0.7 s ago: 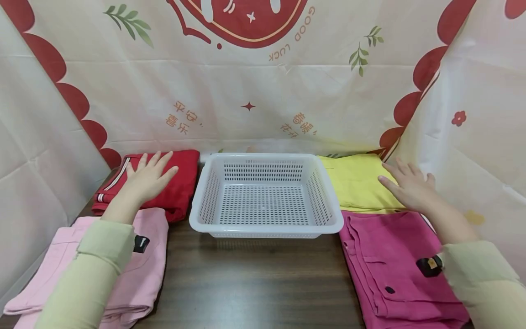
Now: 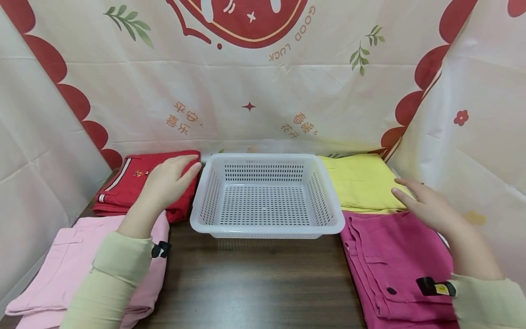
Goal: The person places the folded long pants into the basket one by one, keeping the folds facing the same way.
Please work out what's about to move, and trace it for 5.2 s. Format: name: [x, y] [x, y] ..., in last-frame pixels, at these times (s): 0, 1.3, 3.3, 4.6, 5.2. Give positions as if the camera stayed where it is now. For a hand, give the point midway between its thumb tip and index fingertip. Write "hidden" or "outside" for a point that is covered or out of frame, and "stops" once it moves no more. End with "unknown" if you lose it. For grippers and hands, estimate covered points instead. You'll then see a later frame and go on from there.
folded magenta pants: [399, 263] [399, 263] [403, 264] [404, 265] [416, 261]
left hand: [206, 162] [292, 183] [356, 239] [376, 254] [387, 250]
right hand: [402, 185] [428, 205] unknown

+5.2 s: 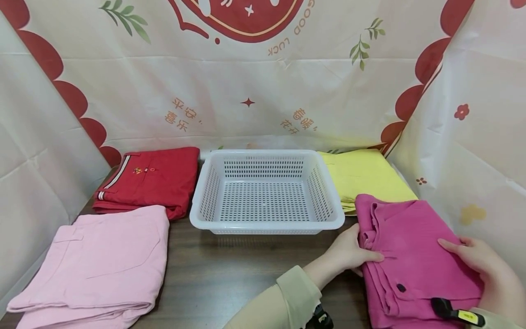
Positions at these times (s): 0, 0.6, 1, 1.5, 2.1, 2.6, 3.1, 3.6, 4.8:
folded magenta pants: [416, 256] [420, 236] [409, 219] [386, 205] [357, 190] [334, 182] [312, 178] [293, 179] [275, 180]
left hand: [387, 245] [387, 225] [376, 212] [351, 197] [315, 171] [295, 160] [276, 156] [261, 155] [248, 170]

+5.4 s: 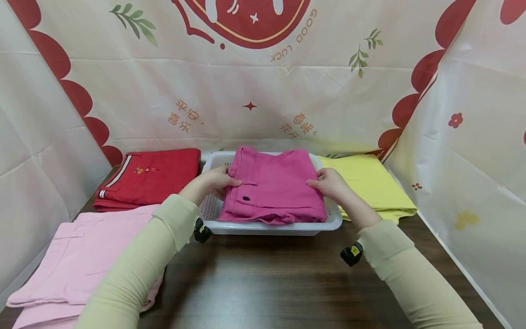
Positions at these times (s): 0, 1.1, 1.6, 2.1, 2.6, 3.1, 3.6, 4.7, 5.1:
folded magenta pants: [273, 186] [267, 194] stops
left hand: [247, 179] [244, 192] [257, 205] [258, 213] [258, 212] [259, 211] [257, 220] stops
right hand: [319, 182] [307, 196] [297, 206] [299, 218] [301, 215] [301, 216] [298, 218] [305, 221] [304, 220]

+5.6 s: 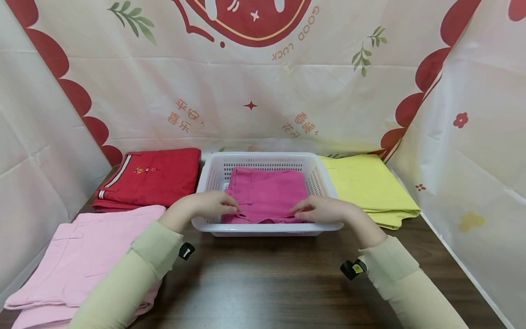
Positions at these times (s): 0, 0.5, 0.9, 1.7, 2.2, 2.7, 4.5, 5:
left hand: [246, 213] [234, 200] [214, 205] [171, 208] [130, 206] [90, 215] unknown
right hand: [300, 215] [299, 202] [294, 199] [277, 199] [253, 205] [231, 210] [182, 245] [176, 249]

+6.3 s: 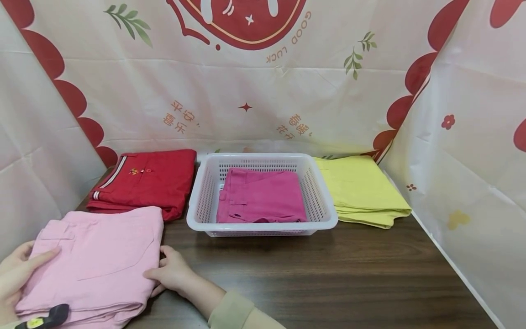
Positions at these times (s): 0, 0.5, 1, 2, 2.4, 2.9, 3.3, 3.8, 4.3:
folded light pink pants: [95, 263] [97, 261] [100, 257] [121, 238] [139, 227] [163, 217] [186, 208] [210, 196] [229, 187]
right hand: [157, 260] [161, 258] [166, 253] [185, 229] [202, 216] [226, 205] [247, 194] [269, 182] [286, 174]

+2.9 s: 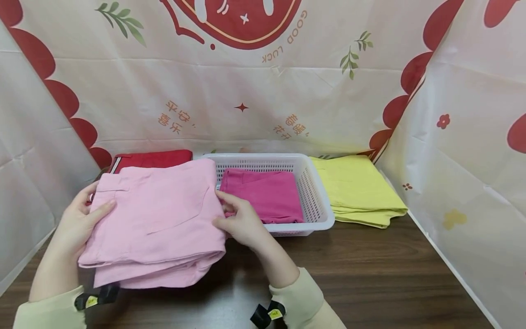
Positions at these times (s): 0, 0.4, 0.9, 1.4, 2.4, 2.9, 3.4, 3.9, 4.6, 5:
folded light pink pants: [157, 220] [180, 211] [205, 198] [224, 189] [255, 182] [258, 186] [259, 189] stops
left hand: [117, 191] [139, 179] [164, 172] [185, 166] [221, 167] [227, 178] [231, 185] [238, 188] [240, 198] [240, 199]
right hand: [222, 207] [243, 196] [265, 183] [282, 176] [308, 170] [308, 179] [308, 191] [296, 201] [288, 206] [288, 206]

